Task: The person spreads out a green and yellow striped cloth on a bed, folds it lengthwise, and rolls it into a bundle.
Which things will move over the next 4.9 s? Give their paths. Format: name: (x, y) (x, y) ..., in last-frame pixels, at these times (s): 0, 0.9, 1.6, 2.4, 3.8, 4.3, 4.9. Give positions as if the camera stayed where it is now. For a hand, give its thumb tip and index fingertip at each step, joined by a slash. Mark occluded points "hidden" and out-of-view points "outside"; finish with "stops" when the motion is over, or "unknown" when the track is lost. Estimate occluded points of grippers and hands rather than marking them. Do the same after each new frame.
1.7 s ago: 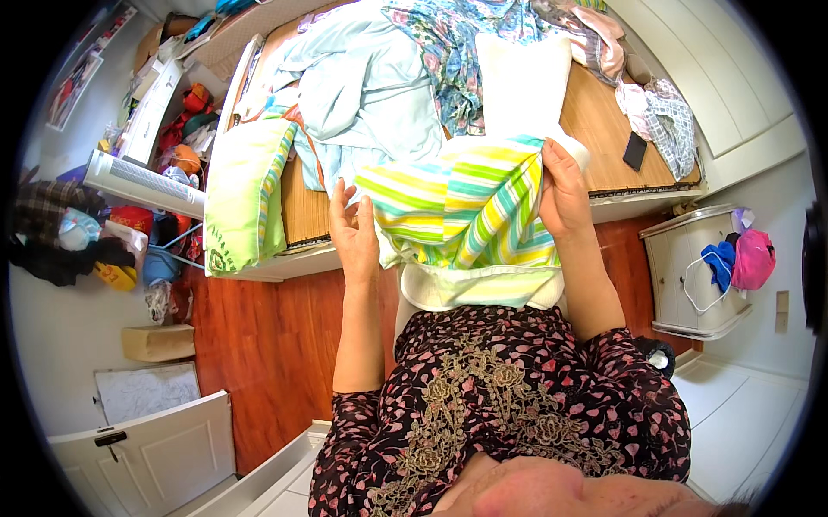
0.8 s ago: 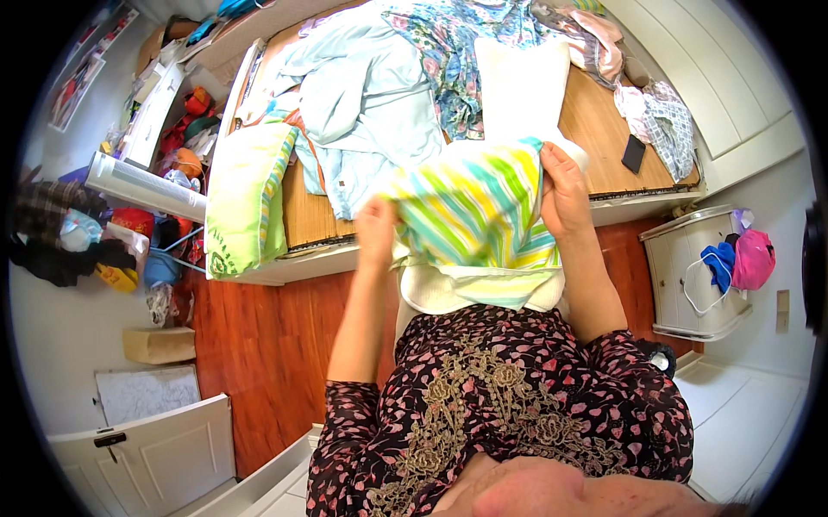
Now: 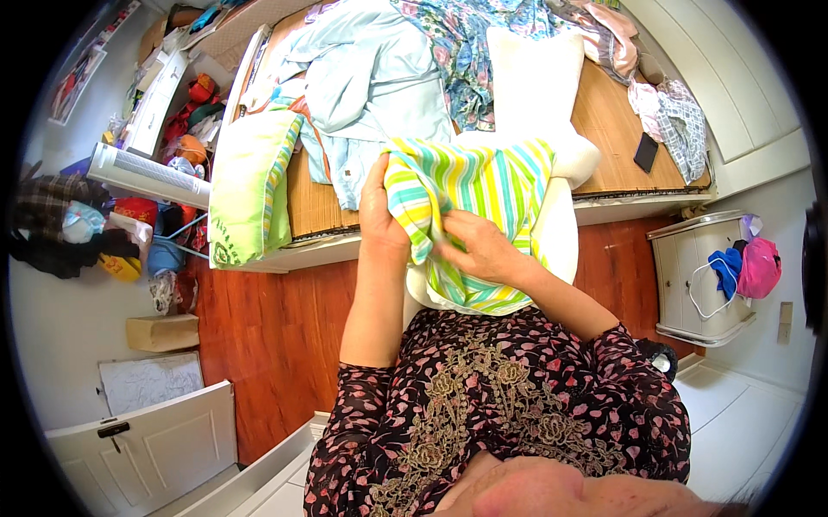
green and yellow striped cloth: (472, 207) (476, 212) (459, 213) (425, 251) (468, 210) (461, 213) (454, 213)
left hand: (383, 154)/(406, 145) (407, 177)/(413, 178) (324, 170)/(346, 150) (268, 257)/(292, 281) (460, 235)/(458, 224) (399, 206)/(413, 194) (411, 209)/(424, 196)
right hand: (441, 243)/(447, 229) (504, 179)/(484, 181) (514, 176)/(507, 179) (450, 205)/(441, 181) (503, 263)/(497, 254) (486, 228)/(481, 213) (473, 211)/(469, 203)

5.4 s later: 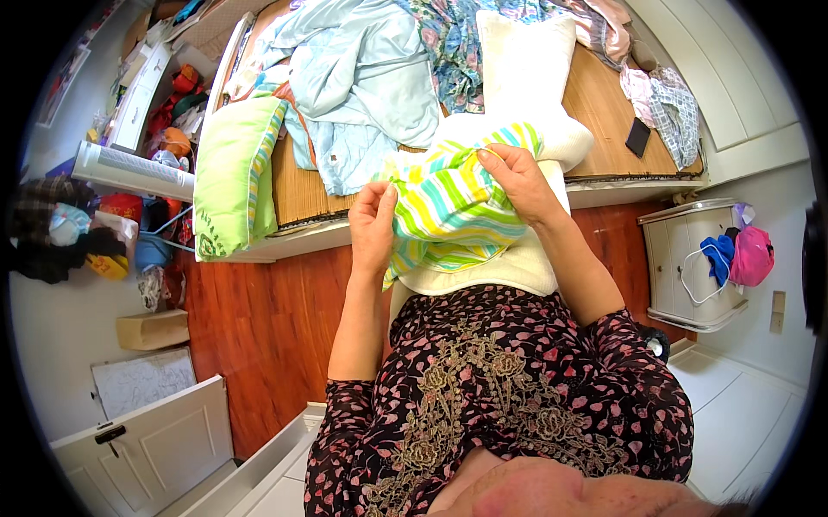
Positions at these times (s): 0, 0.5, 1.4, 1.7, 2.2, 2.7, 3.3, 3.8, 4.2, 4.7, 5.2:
green and yellow striped cloth: (450, 204) (447, 188) (451, 194) (445, 195) (447, 199) (446, 198) (449, 200) (488, 208) (520, 192) (494, 198) (412, 137)
left hand: (390, 190)/(395, 186) (429, 197)/(434, 221) (421, 199)/(433, 185) (438, 208)/(442, 201) (410, 201)/(419, 192) (397, 195)/(410, 176) (449, 225)/(418, 179) (442, 224)/(409, 175) (439, 236)/(413, 182) (370, 220)/(367, 214) (191, 180)/(193, 168)
right hand: (481, 154)/(468, 165) (452, 194)/(460, 206) (475, 178)/(464, 184) (462, 193)/(462, 191) (467, 182)/(463, 183) (474, 178)/(473, 169) (503, 190)/(503, 186) (593, 103)/(583, 96) (736, 121)/(715, 100) (695, 146)/(682, 145) (667, 106)/(656, 100)

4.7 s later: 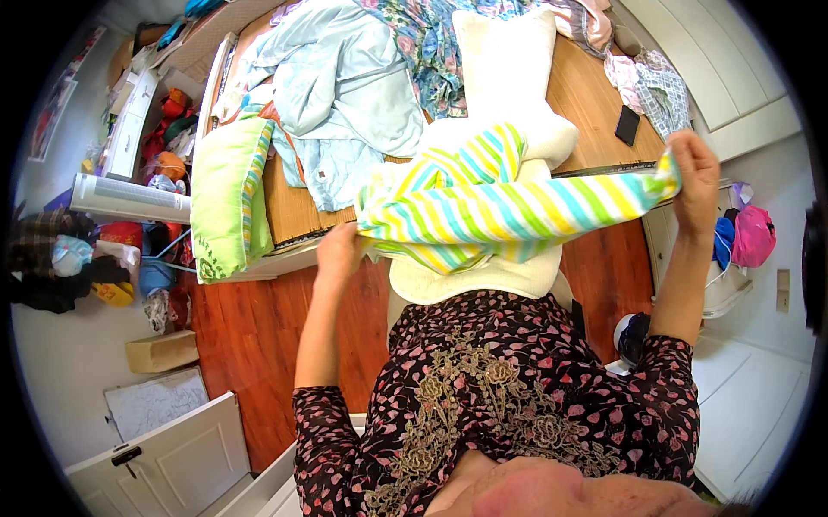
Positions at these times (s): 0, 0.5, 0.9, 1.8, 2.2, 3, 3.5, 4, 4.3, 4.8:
green and yellow striped cloth: (479, 209) (382, 163) (414, 215) (431, 173) (441, 173) (440, 224) (389, 233) (402, 237) (403, 243) (298, 54)
left hand: (361, 237)/(358, 231) (179, 220)/(179, 207) (312, 208)/(336, 201) (330, 223)/(307, 204) (451, 245)/(418, 206) (383, 226)/(388, 217) (270, 271)/(271, 250) (362, 274)/(336, 255) (398, 307)/(393, 298) (150, 71)/(144, 82)
right hand: (684, 136)/(671, 136) (652, 95)/(640, 90) (556, 151)/(548, 134) (531, 89)/(514, 88) (528, 87)/(510, 85) (517, 218)/(516, 210) (478, 219)/(469, 176) (443, 227)/(447, 196) (452, 266)/(464, 253) outside

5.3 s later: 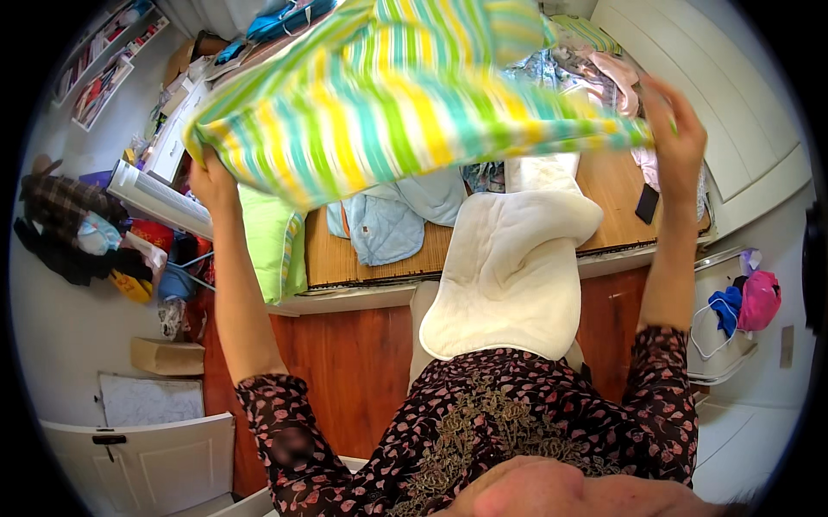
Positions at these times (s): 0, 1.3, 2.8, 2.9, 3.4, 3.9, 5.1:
green and yellow striped cloth: (401, 110) (467, 196) (440, 250) (437, 253) (438, 252) (430, 257) (458, 278)
left hand: (209, 146)/(218, 143) (444, 331)/(421, 287) (280, 431)/(287, 419) (281, 435)/(288, 422) (285, 431)/(288, 416) (231, 435)/(240, 415) (187, 426)/(183, 405)
right hand: (648, 98)/(641, 77) (499, 286)/(495, 282) (446, 246)/(435, 240) (440, 243)/(432, 239) (441, 251)/(436, 245) (475, 207)/(461, 194) (512, 233)/(506, 230)

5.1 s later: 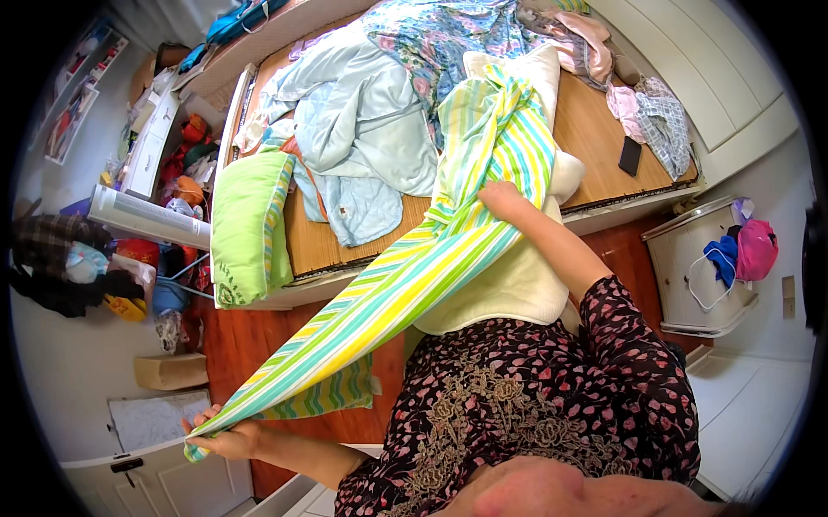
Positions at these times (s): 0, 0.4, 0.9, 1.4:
green and yellow striped cloth: (433, 252) (433, 234) (486, 274) (507, 258)
left hand: (188, 439)/(181, 418) (189, 430)/(184, 421) (213, 343)/(221, 328) (452, 319)/(442, 305)
right hand: (491, 200)/(485, 197) (609, 125)/(603, 116) (589, 219)/(586, 212) (542, 189)/(549, 204)

